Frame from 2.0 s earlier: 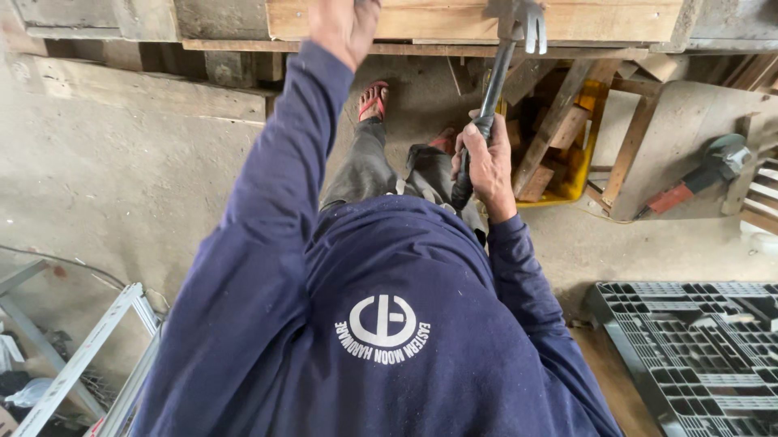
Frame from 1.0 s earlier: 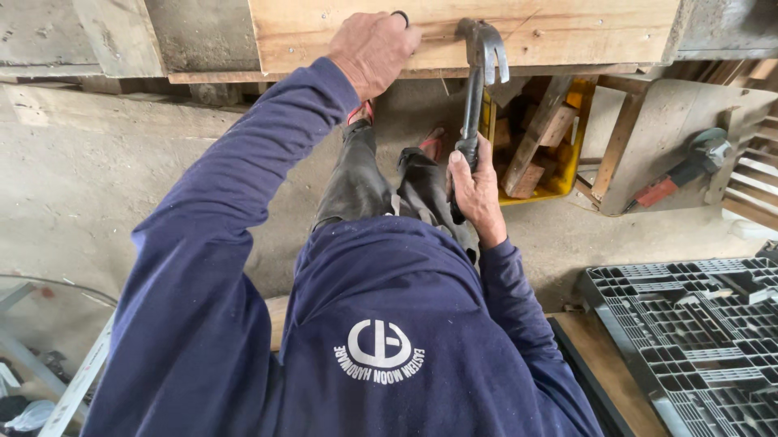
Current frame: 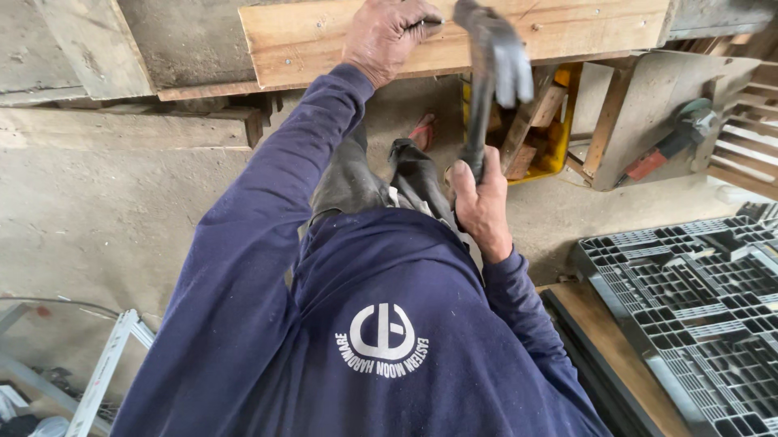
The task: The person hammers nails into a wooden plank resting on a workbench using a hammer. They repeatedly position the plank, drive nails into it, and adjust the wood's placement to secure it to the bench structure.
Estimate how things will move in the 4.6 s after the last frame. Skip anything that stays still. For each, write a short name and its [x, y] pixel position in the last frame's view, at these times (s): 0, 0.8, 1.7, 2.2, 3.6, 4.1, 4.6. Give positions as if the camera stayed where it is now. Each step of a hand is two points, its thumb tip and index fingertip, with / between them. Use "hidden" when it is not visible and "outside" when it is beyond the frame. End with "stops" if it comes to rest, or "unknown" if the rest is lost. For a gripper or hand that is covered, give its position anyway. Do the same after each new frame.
claw hammer with black grip: [480, 103] [578, 99] [488, 85] [467, 107] [543, 116] [554, 120] [565, 105]
light plank with blocks nailed on: [456, 36] [445, 30] [451, 19] [451, 36] stops
left hand: [440, 30]/[435, 18] outside outside outside [521, 32]/[508, 24] [512, 40]/[507, 28] outside
right hand: [462, 163]/[464, 160] [521, 173]/[515, 156] [477, 135]/[472, 139] [469, 145]/[467, 150] [516, 157]/[513, 164] [535, 165]/[528, 170] [555, 157]/[546, 164]

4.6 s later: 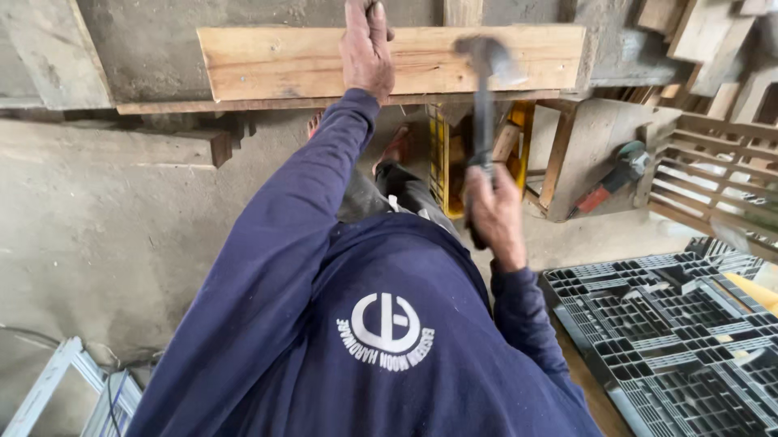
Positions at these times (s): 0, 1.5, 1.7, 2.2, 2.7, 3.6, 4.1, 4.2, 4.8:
claw hammer with black grip: [483, 121] [458, 119] [450, 107] outside outside stops
light plank with blocks nailed on: [391, 61] [401, 44] [396, 48] [387, 50] [396, 49] [431, 84] [493, 178] [522, 184] [551, 142]
left hand: [376, 3]/outside outside outside outside outside [427, 108]/[413, 110] [545, 179]/[540, 179] [563, 194]/[555, 195] [523, 139]/[519, 146]
right hand: [483, 169]/[477, 176] [437, 159]/[432, 169] [443, 139]/[441, 150] outside [428, 19]/[438, 15] [424, 89]/[443, 47] [513, 223]/[506, 223] [521, 242]/[513, 243] [557, 165]/[554, 167]

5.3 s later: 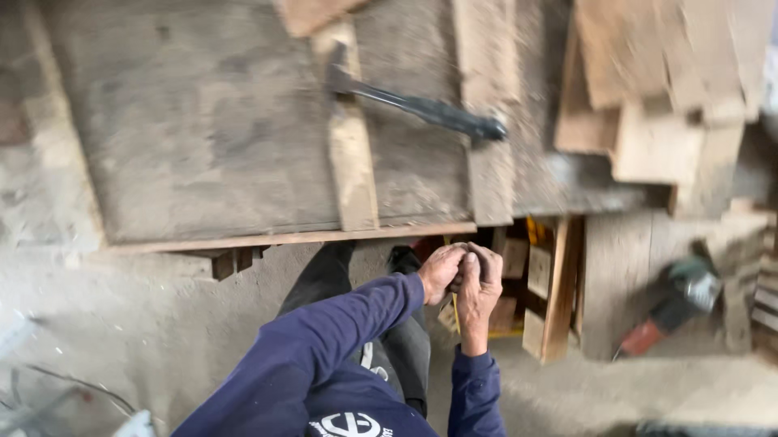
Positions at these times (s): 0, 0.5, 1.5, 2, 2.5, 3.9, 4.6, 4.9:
orange-tan wooden block: hidden hidden outside outside [79, 11] [163, 144] [133, 143] [108, 141]
reddish-brown wooden block: hidden hidden outside outside outside [208, 133] [188, 132] [170, 137]
left hand: [465, 247]/[466, 256] [305, 201]/[316, 199] outside outside [96, 50]/outside [156, 168]/[146, 120] [170, 173]/[159, 111] [139, 165]/[133, 109]
right hand: [474, 259]/[471, 250] [262, 185]/[265, 175] outside outside outside [238, 158]/[206, 98] [200, 160]/[177, 101] [107, 25]/outside

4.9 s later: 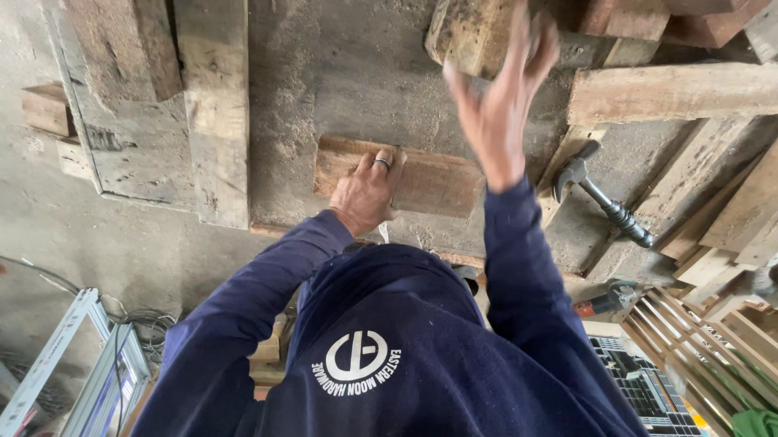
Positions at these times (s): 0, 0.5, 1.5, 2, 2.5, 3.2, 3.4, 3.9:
orange-tan wooden block: [355, 170] [354, 168] [347, 159] [354, 164] [347, 179] [325, 187] [324, 187] [319, 190]
pale yellowish wooden block: hidden hidden outside [533, 127] [534, 210] [490, 205] stops
weathered stamped wooden block: [472, 34] [464, 25] outside hidden hidden hidden hidden hidden
left hand: [392, 212]/[399, 151] [388, 207]/[398, 153] [391, 205]/[397, 140] [398, 204]/[408, 151] [388, 217]/[399, 157] [367, 220]/[376, 168] [367, 222]/[376, 166] [361, 225]/[373, 173]
right hand: [441, 78]/[514, 17] [451, 67]/[437, 2] outside [545, 178]/[568, 153] [520, 243]/[574, 197] [482, 239]/[528, 202] [475, 240]/[468, 192] [465, 233]/[500, 194]

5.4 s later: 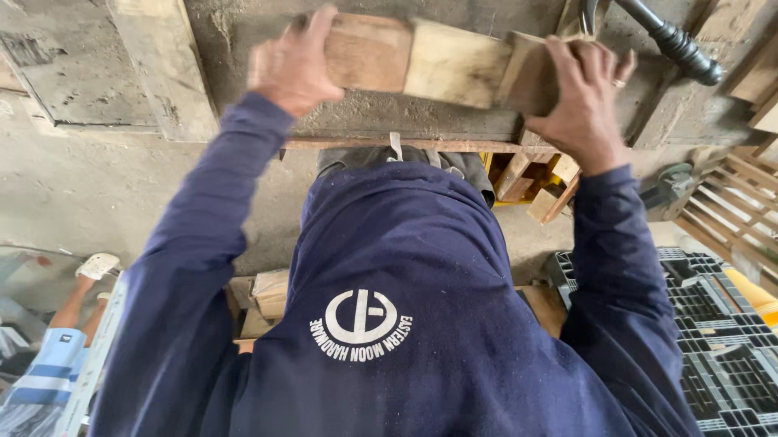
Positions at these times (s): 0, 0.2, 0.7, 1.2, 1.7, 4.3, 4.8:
orange-tan wooden block: [356, 52] [356, 53] [327, 50] [327, 50] [327, 50] hidden hidden
reddish-brown wooden block: [545, 75] [541, 79] [518, 88] [511, 102] [516, 114] [614, 127] [630, 129]
pale yellowish wooden block: [456, 64] [454, 67] [434, 75] [425, 82] [420, 101] hidden [506, 123]
left hand: [340, 89]/[327, 11] [338, 98]/[328, 9] [410, 117]/[420, 27] [411, 121]/[410, 43] [409, 128]/[408, 60] unknown
right hand: [524, 123]/[556, 43] [522, 123]/[547, 42] [492, 131]/[505, 59] [476, 141]/[495, 70] [453, 142]/[459, 97] [628, 162]/[649, 125] [539, 177]/[559, 137]

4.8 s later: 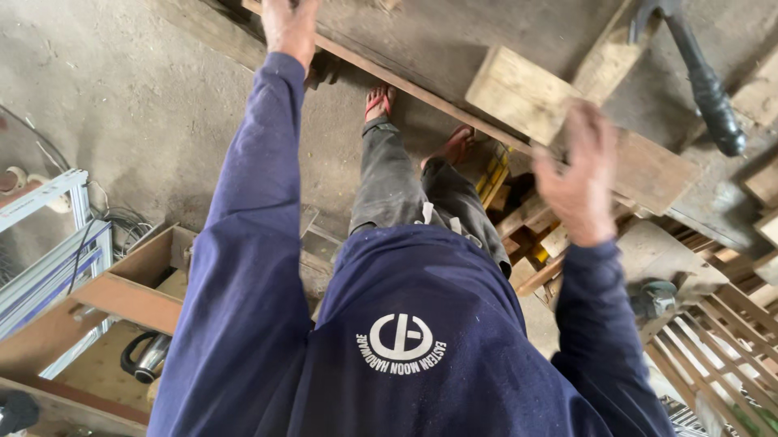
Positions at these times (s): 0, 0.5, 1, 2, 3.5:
orange-tan wooden block: hidden [370, 9] [356, 17] [333, 25] [333, 25]
long pinkish wooden plank: hidden hidden hidden outside [481, 84]
right hand: [538, 148]/[574, 101] [371, 35]/outside [365, 69]/outside [556, 50]/[566, 46] [656, 213]/[658, 199]

